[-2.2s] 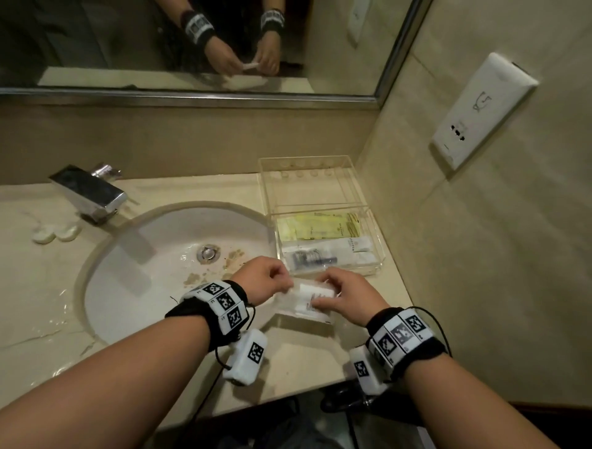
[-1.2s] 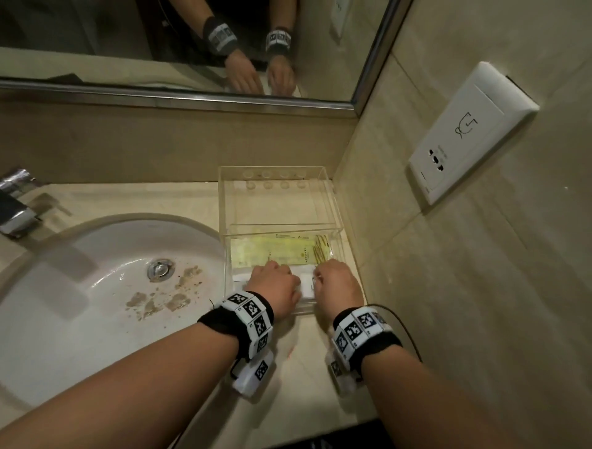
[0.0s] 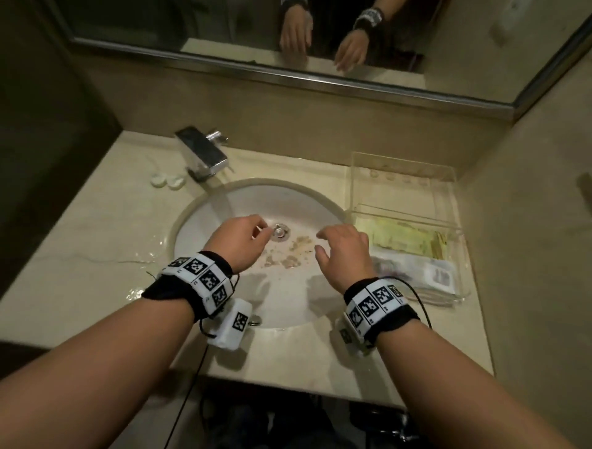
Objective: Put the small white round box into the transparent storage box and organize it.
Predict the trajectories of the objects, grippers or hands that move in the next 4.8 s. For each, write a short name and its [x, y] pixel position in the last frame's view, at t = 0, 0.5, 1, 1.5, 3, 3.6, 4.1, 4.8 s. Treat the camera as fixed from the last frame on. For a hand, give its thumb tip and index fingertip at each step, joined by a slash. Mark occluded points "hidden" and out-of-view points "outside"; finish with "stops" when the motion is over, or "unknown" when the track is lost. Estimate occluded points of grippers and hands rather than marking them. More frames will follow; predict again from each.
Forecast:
small white round box: [158, 181] [158, 181] [158, 181] [160, 178] [356, 214] [445, 243] [451, 239] [449, 244]
small white round box: [176, 182] [176, 182] [172, 183] hidden [319, 232] [346, 249] [359, 247] [434, 272]
left hand: [270, 227]/[266, 231] [114, 252]/[120, 258] [63, 227]/[74, 232] [66, 241]/[77, 245] [326, 239]/[316, 225] [363, 255]/[354, 243] [378, 255]/[370, 242] [446, 265]/[435, 270]
right hand: [317, 244]/[317, 234] [171, 250]/[177, 245] [152, 189]/[158, 177] [159, 182]/[159, 171] [347, 219]/[354, 206] [445, 251]/[450, 239] [439, 234]/[452, 229] [436, 281]/[445, 262]

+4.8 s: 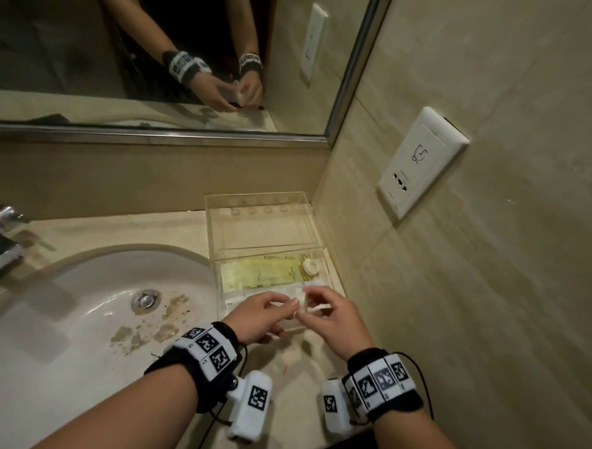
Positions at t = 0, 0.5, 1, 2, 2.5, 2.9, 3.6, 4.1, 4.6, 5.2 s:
white tube in clear wrapper: [287, 299] [287, 299] [287, 299] [272, 295] [271, 299] hidden hidden [297, 290] [305, 289] [294, 286]
small white round box: [300, 300] [310, 281] [316, 281] hidden hidden hidden hidden hidden [312, 280] [316, 280]
left hand: [299, 296]/[295, 301] [260, 287]/[257, 293] [233, 285]/[222, 282] [271, 304]/[265, 274] [264, 300]/[258, 272] [261, 297]/[255, 275] [263, 299]/[260, 274] [276, 298]/[267, 277] [285, 311]/[275, 308] [278, 311]/[272, 296]
right hand: [297, 314]/[300, 292] [313, 285]/[318, 277] [310, 284]/[319, 267] [275, 288]/[276, 269] [275, 291]/[277, 286] [263, 284]/[264, 262] [264, 281]/[263, 262] [310, 278]/[305, 267] [320, 296]/[312, 293] [287, 297]/[285, 290]

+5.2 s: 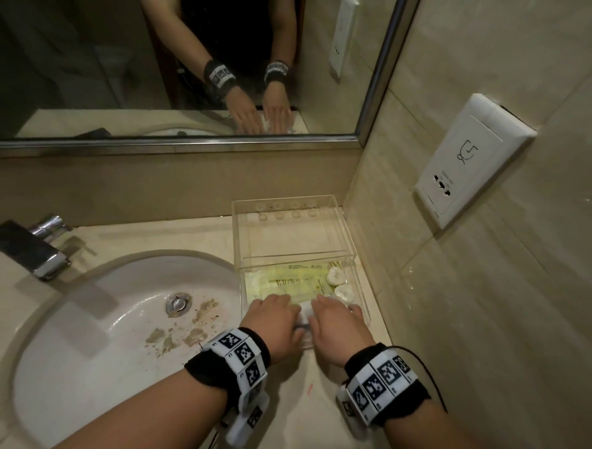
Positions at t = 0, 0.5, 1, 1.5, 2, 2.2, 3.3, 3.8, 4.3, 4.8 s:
white tube in clear wrapper: [307, 313] [312, 302] [316, 290] stops
transparent storage box drawer: [302, 303] [302, 303] [302, 303] [302, 303] [302, 303] [299, 304] [296, 279] [292, 266] [290, 251] [287, 236]
left hand: [302, 326]/[297, 307] [273, 308]/[265, 294] [269, 302]/[275, 280] [269, 280]/[270, 273] [286, 349]/[286, 274] [274, 358]/[280, 275] [274, 325]/[264, 258] [266, 305]/[264, 255] [259, 294]/[263, 267] [251, 265]/[265, 246]
right hand: [312, 310]/[311, 302] [289, 306]/[281, 280] [289, 314]/[283, 299] [287, 306]/[284, 302] [301, 358]/[297, 287] [336, 347]/[311, 272] [322, 320]/[317, 254] [314, 301]/[317, 246] [312, 282]/[315, 249] [310, 263]/[312, 236]

